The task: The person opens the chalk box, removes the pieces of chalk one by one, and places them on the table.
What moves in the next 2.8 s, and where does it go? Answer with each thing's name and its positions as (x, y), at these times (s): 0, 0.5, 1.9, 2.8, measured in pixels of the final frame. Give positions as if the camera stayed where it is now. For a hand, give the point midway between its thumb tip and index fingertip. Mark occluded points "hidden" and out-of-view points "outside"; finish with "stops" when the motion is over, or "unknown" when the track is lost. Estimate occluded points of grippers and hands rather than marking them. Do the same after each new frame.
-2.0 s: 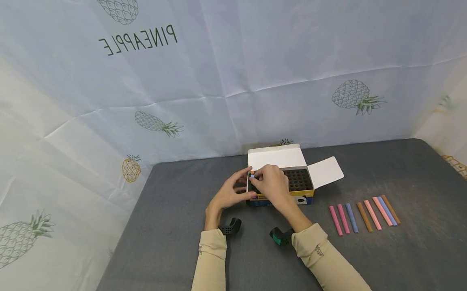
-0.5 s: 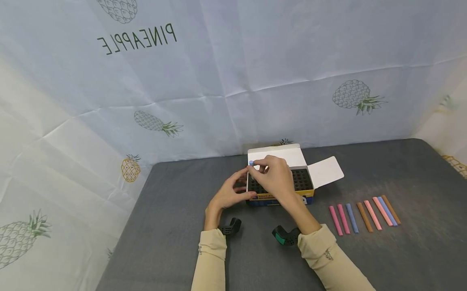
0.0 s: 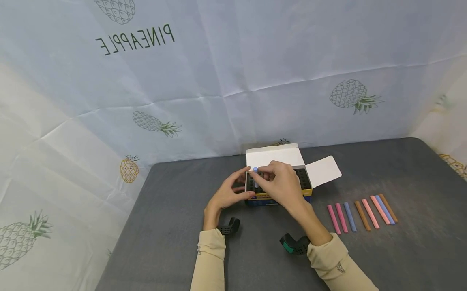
blue chalk stick: (256, 177) (260, 181) (298, 188) (322, 186)
right hand: (254, 175) (259, 179) (297, 188) (323, 184)

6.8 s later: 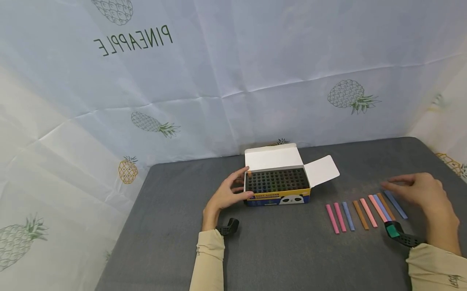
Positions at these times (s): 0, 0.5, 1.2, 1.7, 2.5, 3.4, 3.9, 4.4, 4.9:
right hand: (395, 184) (386, 171) (348, 160) (325, 156) (289, 162) (255, 173) (250, 176) (249, 174) (248, 167)

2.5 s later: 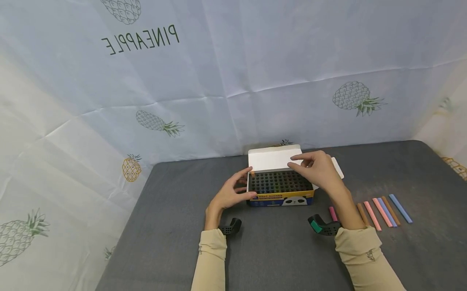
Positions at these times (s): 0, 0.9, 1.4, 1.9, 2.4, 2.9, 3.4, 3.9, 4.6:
orange-brown chalk stick: (253, 175) (253, 175) (254, 173) (254, 171) (252, 167) (253, 167) (257, 169) (263, 177) (280, 189)
right hand: (292, 163) (258, 173) (253, 176) (252, 174) (251, 167) (250, 168) (254, 168) (261, 177) (278, 189)

